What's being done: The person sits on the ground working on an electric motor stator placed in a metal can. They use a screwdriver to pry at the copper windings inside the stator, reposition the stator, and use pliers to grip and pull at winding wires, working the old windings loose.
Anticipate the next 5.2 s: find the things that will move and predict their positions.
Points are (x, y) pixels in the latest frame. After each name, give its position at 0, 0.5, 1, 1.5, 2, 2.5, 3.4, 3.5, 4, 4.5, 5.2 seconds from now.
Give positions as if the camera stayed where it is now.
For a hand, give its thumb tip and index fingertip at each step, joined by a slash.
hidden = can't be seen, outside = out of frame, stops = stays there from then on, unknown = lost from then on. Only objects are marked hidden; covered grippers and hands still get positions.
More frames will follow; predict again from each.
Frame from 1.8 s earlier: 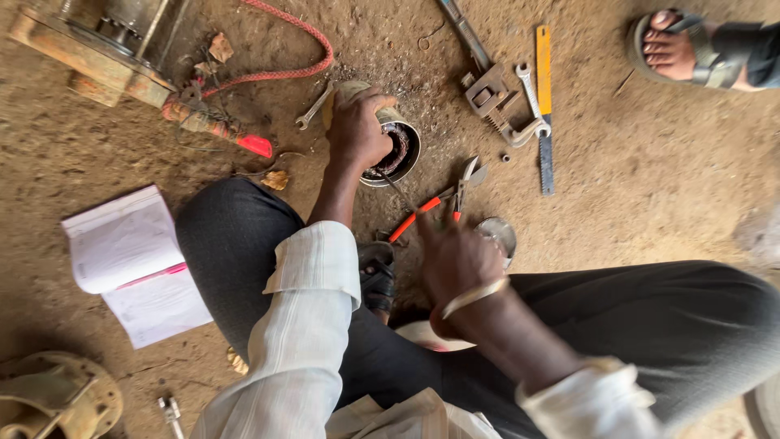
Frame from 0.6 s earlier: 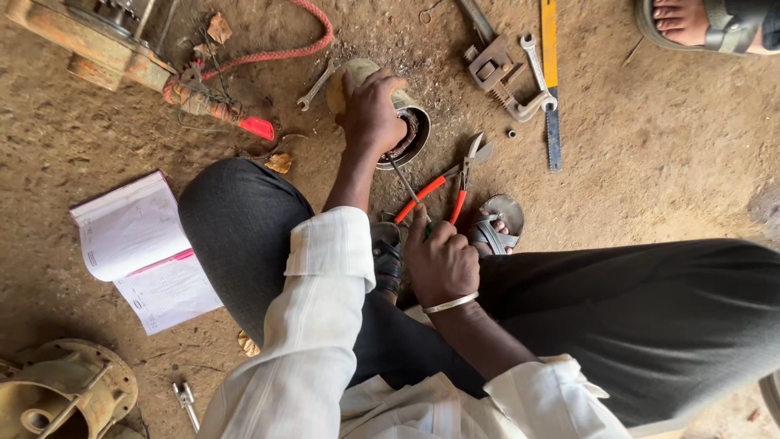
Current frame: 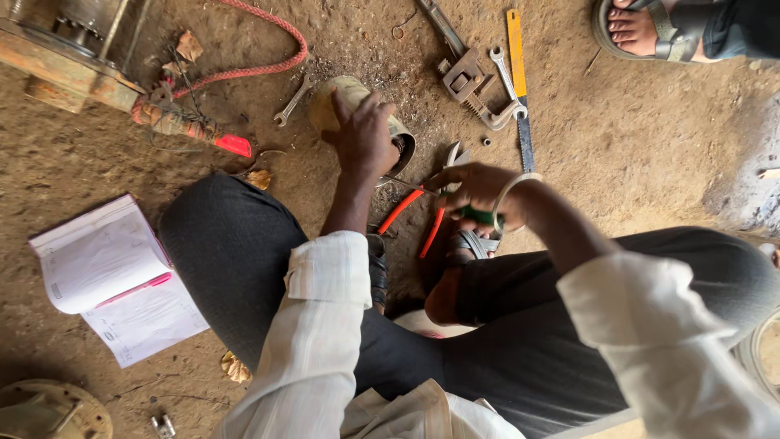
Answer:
green-handled screwdriver: (439, 195) (416, 216) (389, 225) (410, 204) (440, 184) (404, 198) (435, 193) (433, 187) (421, 199) (409, 211) (431, 199)
left hand: (386, 148)/(390, 106) (386, 157)/(393, 114) (364, 139)/(380, 107) (366, 131)/(376, 97) (384, 151)/(393, 112) (360, 111)/(368, 86) (382, 140)/(381, 99) (382, 137)/(382, 97) (396, 151)/(395, 106) (385, 152)/(394, 108) (361, 115)/(374, 89)
right hand: (440, 203)/(426, 189) (421, 228)/(409, 205) (402, 269)/(394, 224) (423, 227)/(411, 203) (430, 183)/(418, 177) (419, 235)/(409, 201) (446, 195)/(434, 193) (445, 183)/(437, 190) (432, 172)/(424, 166) (428, 241)/(416, 221) (447, 230)/(439, 200)

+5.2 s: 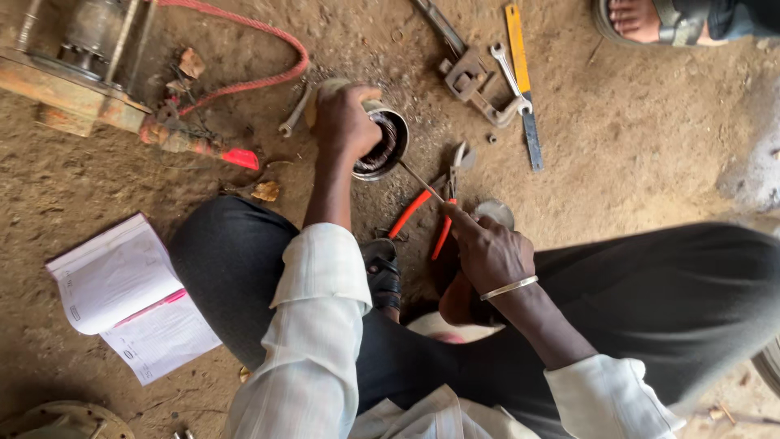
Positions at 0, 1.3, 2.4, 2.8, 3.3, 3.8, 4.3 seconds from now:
motor stator in metal can: (362, 132) (348, 125) (342, 128) (347, 124) (348, 128) (343, 123) (341, 123)
green-handled screwdriver: (441, 201) (425, 212) (414, 197) (423, 193) (430, 199) (423, 181) (429, 178)
left hand: (365, 121)/(377, 95) (339, 109)/(350, 82) (326, 114)/(325, 84) (335, 112)/(331, 82) (339, 118)/(334, 83) (335, 103)/(329, 75) (327, 101)/(332, 78)
right hand: (460, 231)/(449, 202) (427, 235)/(440, 227) (426, 225)/(431, 191) (425, 212)/(437, 200) (425, 218)/(437, 201) (427, 213)/(437, 201) (435, 198)/(440, 186)

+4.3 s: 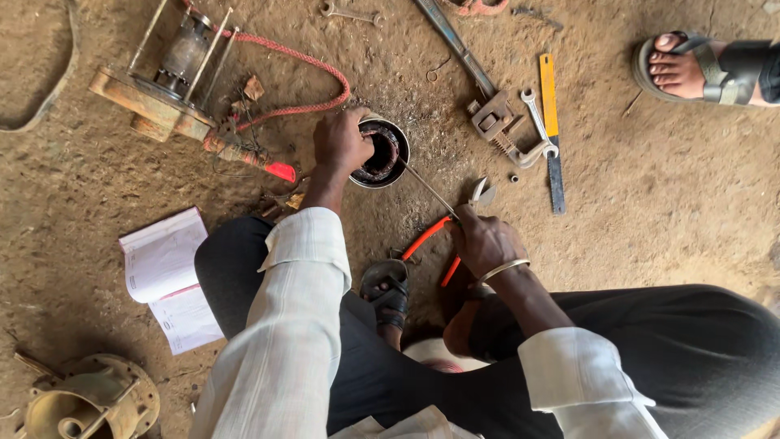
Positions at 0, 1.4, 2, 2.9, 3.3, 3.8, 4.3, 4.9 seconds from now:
green-handled screwdriver: (450, 210) (420, 221) (418, 229) (430, 229) (439, 218) (440, 227) (404, 252) (316, 236)
left hand: (365, 129)/(372, 109) (368, 139)/(375, 113) (373, 144)/(382, 117) (372, 132)/(386, 104) (372, 125)/(361, 93) (432, 228)/(439, 203) (421, 254)/(422, 233) (342, 215)/(330, 202)
right hand: (453, 230)/(460, 219) (429, 242)/(423, 214) (424, 263)/(424, 232) (440, 255)/(448, 232) (448, 232)/(449, 217) (462, 199)/(451, 196) (535, 201)/(556, 206) (458, 240)/(458, 205)

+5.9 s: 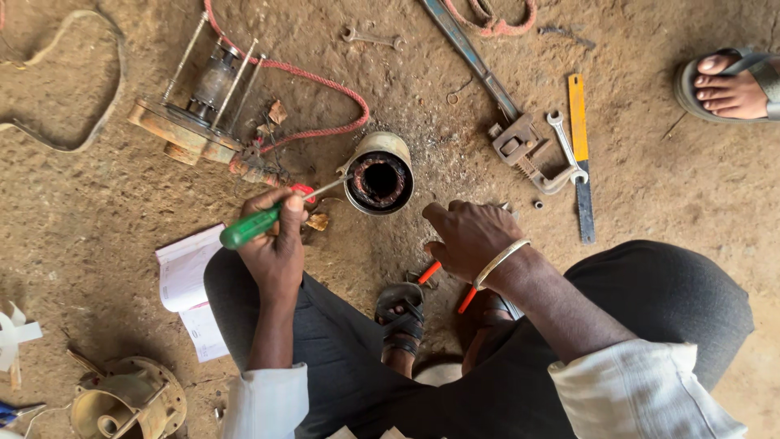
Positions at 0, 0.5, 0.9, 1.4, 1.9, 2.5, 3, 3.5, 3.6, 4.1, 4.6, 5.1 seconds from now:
green-handled screwdriver: (283, 212) (302, 216) (310, 217) (296, 204) (304, 188) (311, 178) (307, 176) (309, 173) (310, 172) (315, 168) stops
left hand: (295, 201)/(287, 195) (325, 208)/(314, 198) (336, 208)/(321, 198) (319, 200)/(314, 192) (323, 181)/(323, 173) (327, 168)/(329, 159) (320, 164)/(326, 156) (323, 162)/(328, 152) (324, 160)/(328, 150) (328, 156)/(332, 148) stops
right hand: (426, 249)/(435, 218) (425, 247)/(436, 219) (428, 243)/(440, 217) (433, 239)/(442, 210) (456, 241)/(457, 215) (493, 241)/(495, 219) (492, 243)/(490, 214) (488, 245)/(496, 214) (489, 245)/(495, 212) (491, 242)/(496, 212) (495, 235)/(494, 207) (493, 235)/(491, 208)

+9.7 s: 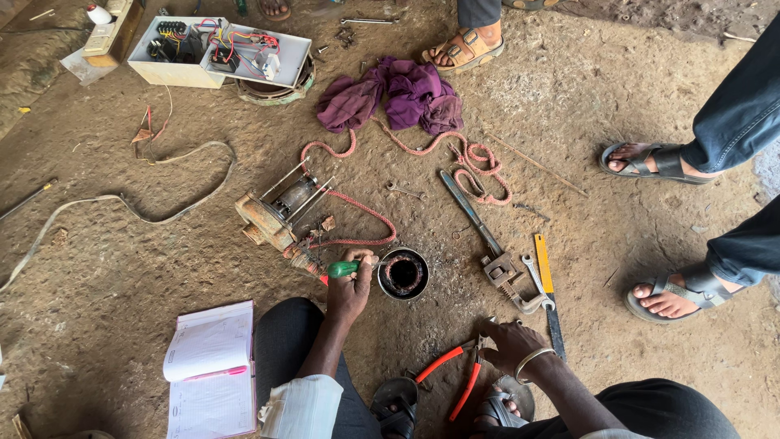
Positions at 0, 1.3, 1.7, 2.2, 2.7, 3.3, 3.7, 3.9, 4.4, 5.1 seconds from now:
right hand: (479, 353)/(481, 331) (481, 352)/(485, 347) (480, 351)/(484, 346) (480, 351)/(484, 346) (481, 351)/(485, 346) (480, 353)/(486, 347) (480, 352)/(489, 348) stops

